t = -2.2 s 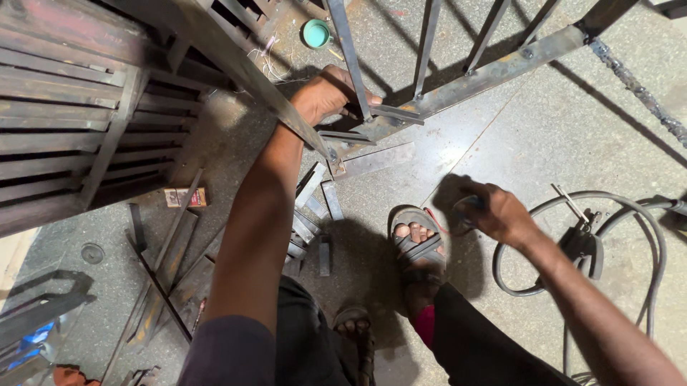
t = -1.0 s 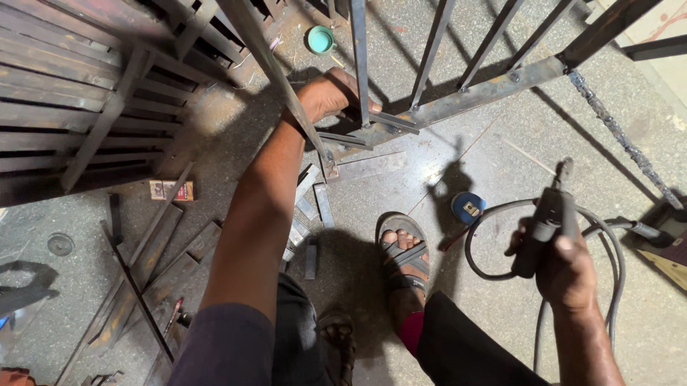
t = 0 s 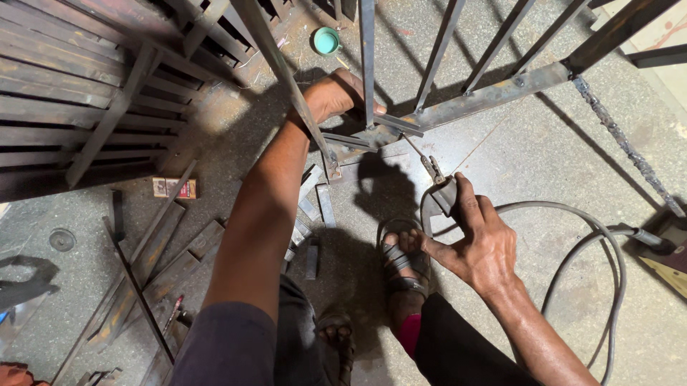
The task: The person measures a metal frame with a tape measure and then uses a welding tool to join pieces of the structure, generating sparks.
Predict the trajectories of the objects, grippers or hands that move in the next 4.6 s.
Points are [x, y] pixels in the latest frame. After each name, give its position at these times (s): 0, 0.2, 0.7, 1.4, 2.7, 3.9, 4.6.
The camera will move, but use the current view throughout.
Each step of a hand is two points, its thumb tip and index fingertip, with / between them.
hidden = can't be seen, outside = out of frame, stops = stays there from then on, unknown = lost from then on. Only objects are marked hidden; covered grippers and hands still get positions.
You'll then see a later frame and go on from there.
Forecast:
blue tape measure: [468, 212] [468, 212] [468, 212] [468, 212] [468, 212] [468, 212] [467, 226]
black welding electrode holder with cable: [447, 197] [446, 197] [446, 195] [446, 200] [448, 197] [534, 277] [562, 289]
left hand: [379, 114]/[368, 108] [380, 114]/[370, 107] [376, 110]/[365, 106] [376, 109]/[364, 104] [375, 109]/[366, 105] [373, 108]/[367, 106] [311, 122]/[308, 125]
right hand: [415, 240]/[463, 173] [414, 239]/[463, 173] [416, 237]/[464, 171] [417, 244]/[462, 176] [422, 239]/[465, 176] [544, 275]/[555, 274] [448, 235]/[472, 205]

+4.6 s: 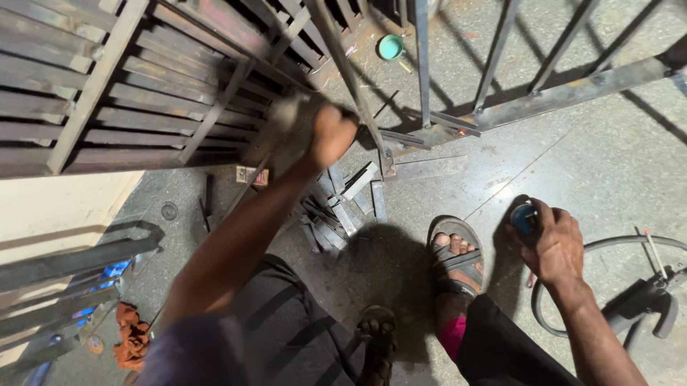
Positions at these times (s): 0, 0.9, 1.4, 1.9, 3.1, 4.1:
blue tape measure: [525, 219] [474, 216] [538, 136] hidden [518, 203] [665, 350]
short steel angle piece: hidden [435, 201] [506, 98] [499, 96] [495, 77] [483, 94]
left hand: [359, 122]/[356, 125] [420, 192]/[407, 204] [449, 93]/[456, 86] [402, 52]/[404, 52] [459, 74]/[471, 68] [461, 81]/[469, 78]
right hand: [507, 234]/[534, 201] [453, 216]/[460, 188] [521, 118]/[535, 109] [511, 111]/[519, 97] [548, 160]/[514, 173] outside/[659, 301]

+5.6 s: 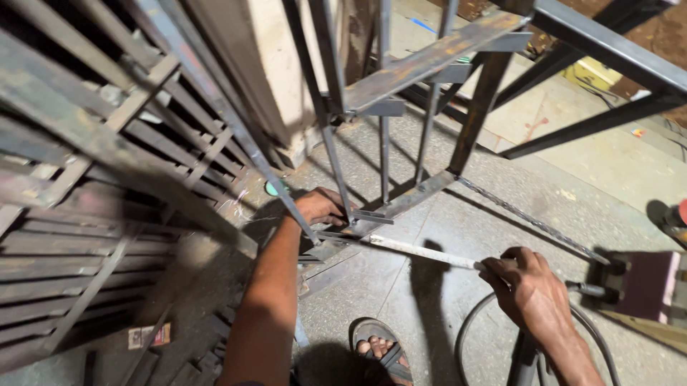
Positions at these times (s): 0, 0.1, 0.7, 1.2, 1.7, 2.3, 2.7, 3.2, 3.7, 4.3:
blue tape measure: [505, 274] [498, 271] [476, 258] [483, 250] [480, 242] [479, 240] [477, 242] [479, 254] [393, 342] [386, 334]
left hand: [348, 215]/[355, 208] [348, 216]/[356, 208] [348, 215]/[354, 209] [354, 211]/[360, 205] [356, 213]/[364, 207] [355, 213]/[364, 206] [355, 216]/[364, 208] [359, 212]/[361, 211] [364, 213]/[365, 213] [364, 216]/[366, 210]
right hand: [488, 274]/[487, 263] [483, 274]/[484, 263] [464, 259]/[466, 250] [472, 254]/[473, 244] [468, 246]/[469, 238] [469, 243]/[469, 237] [468, 245]/[469, 239] [471, 251]/[473, 245] [388, 321]/[384, 314] [381, 313]/[378, 310]

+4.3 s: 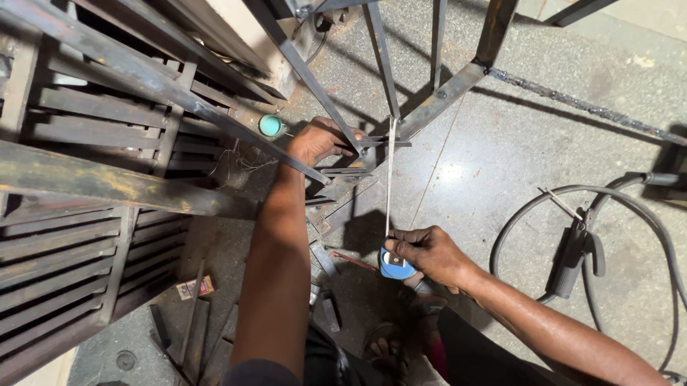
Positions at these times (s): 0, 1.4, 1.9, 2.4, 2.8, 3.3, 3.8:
blue tape measure: [397, 262] [403, 255] [404, 256] [406, 260] [420, 257] [401, 267] [401, 267]
black welding electrode holder with cable: [571, 257] [571, 257] [571, 257] [571, 257] [571, 257] [571, 257] [528, 250]
right hand: [388, 244]/[388, 239] [393, 246]/[391, 242] [402, 248]/[401, 247] [409, 247]/[405, 239] [439, 225]/[443, 216] [591, 225]/[639, 229] [576, 219]/[558, 221]

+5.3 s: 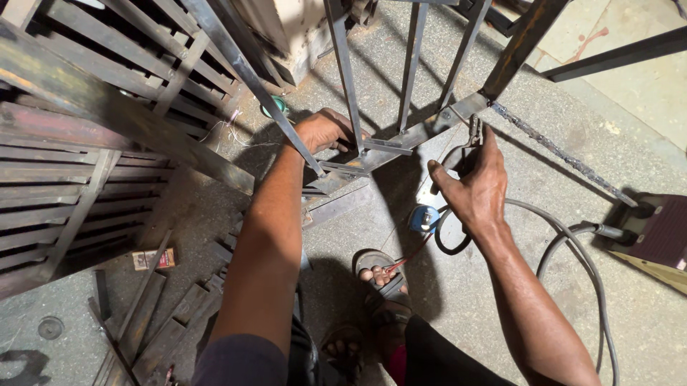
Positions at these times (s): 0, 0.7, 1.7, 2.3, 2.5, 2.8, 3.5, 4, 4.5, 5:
black welding electrode holder with cable: [464, 161] [455, 162] [449, 163] [446, 163] [444, 163] [435, 162] [411, 205] stops
right hand: [434, 167]/[491, 124] [425, 170]/[478, 132] [424, 168]/[473, 130] [422, 171]/[469, 136] [417, 174]/[436, 164] [410, 169]/[434, 162] [414, 241]/[440, 175] [406, 238]/[434, 171] [406, 233]/[438, 167] [406, 237]/[440, 170]

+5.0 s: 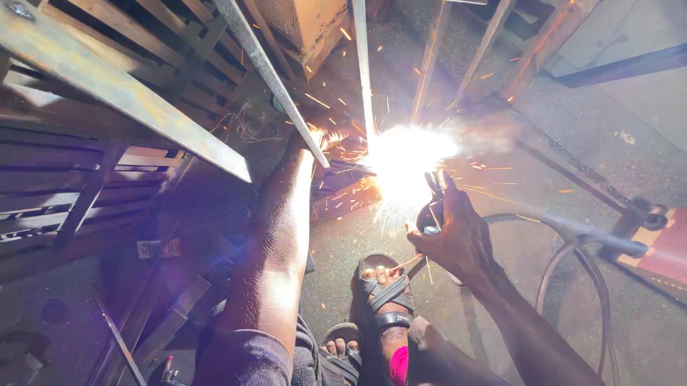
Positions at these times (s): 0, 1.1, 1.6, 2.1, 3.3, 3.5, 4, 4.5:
black welding electrode holder with cable: [434, 209] [427, 207] [425, 198] [420, 203] [490, 251] [499, 267] [488, 252] [478, 236]
right hand: [412, 236]/[451, 172] [403, 234]/[438, 171] [403, 222]/[440, 159] [400, 229]/[430, 165] [467, 251]/[505, 219] [490, 253]/[504, 243] [463, 260]/[505, 229] [449, 254]/[491, 222]

